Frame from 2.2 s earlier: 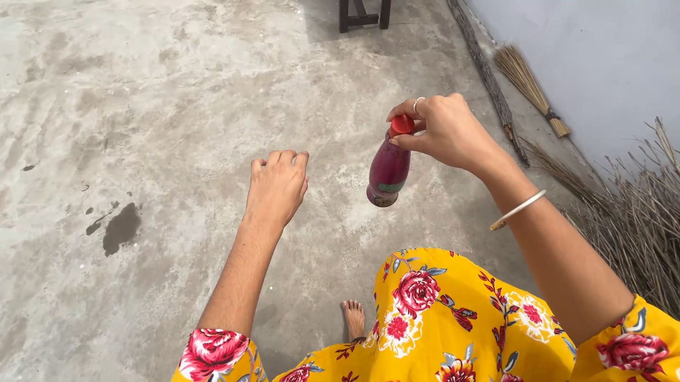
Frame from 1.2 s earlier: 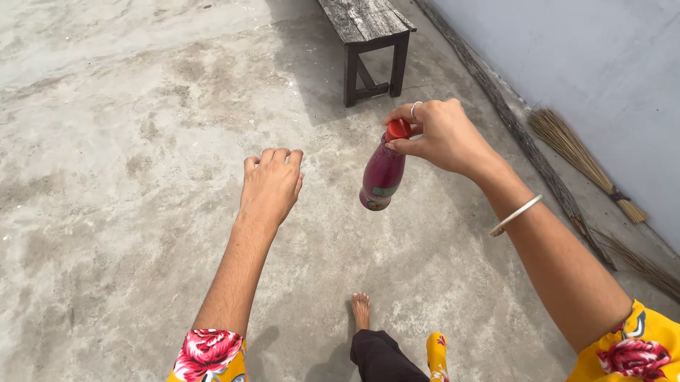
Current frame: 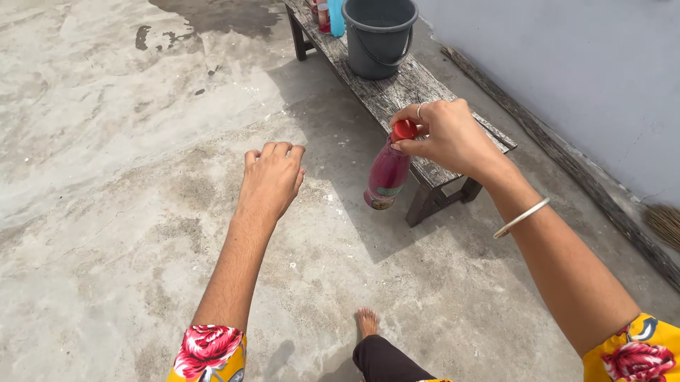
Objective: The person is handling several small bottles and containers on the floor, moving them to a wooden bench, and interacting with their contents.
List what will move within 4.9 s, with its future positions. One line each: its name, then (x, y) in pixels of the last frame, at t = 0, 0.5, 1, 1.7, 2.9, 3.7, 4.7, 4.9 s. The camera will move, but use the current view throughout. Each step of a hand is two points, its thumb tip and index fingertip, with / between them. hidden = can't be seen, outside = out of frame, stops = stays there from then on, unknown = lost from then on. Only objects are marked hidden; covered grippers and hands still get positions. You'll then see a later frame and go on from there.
purple bottle with red cap: (389, 169) (332, 40) outside outside outside outside outside outside
left hand: (302, 170)/(298, 151) (262, 49)/(259, 36) outside outside outside outside outside outside
right hand: (401, 150)/(395, 122) (328, 9)/outside outside outside outside outside outside outside

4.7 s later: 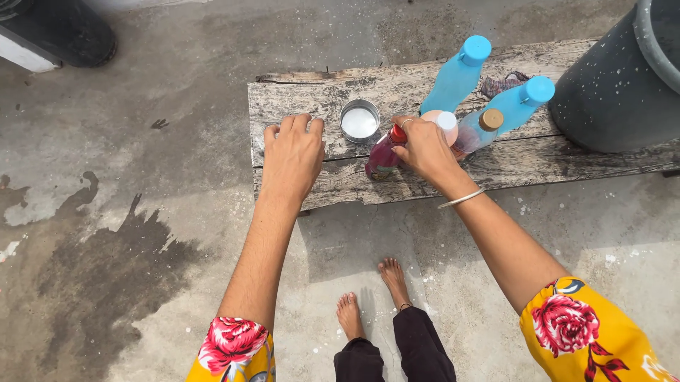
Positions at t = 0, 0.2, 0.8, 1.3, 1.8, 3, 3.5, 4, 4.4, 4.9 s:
left hand: (319, 144)/(316, 123) (316, 137)/(315, 112) (518, 104)/(556, 43) outside outside outside outside outside outside outside
right hand: (394, 150)/(394, 120) (407, 143)/(407, 103) outside outside outside outside outside outside outside outside

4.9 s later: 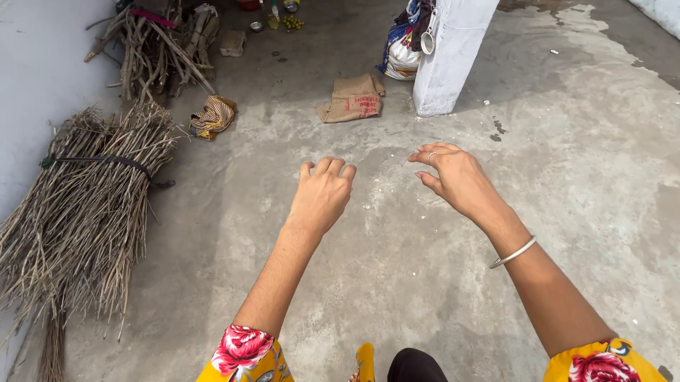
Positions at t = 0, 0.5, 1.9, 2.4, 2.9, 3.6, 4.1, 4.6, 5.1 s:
left hand: (336, 187)/(347, 169) (334, 53)/(337, 45) outside outside outside outside outside outside outside
right hand: (419, 177)/(413, 160) (396, 37)/(391, 27) outside outside outside outside outside outside outside

